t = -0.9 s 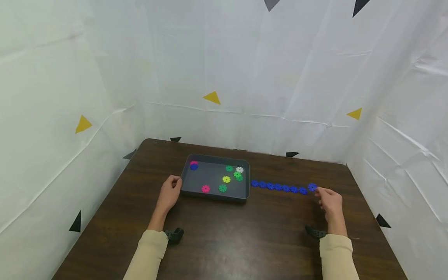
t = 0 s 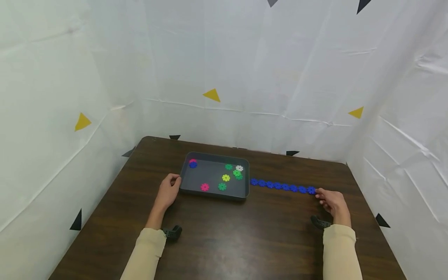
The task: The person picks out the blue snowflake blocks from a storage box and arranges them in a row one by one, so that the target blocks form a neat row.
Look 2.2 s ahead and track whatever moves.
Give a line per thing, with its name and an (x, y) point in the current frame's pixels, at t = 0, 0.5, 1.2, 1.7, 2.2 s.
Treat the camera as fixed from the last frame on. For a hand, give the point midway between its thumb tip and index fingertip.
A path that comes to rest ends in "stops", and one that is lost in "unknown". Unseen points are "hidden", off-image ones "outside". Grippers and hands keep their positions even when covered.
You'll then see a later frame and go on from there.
right hand: (312, 190) (312, 191) (315, 188) (300, 176) (269, 165)

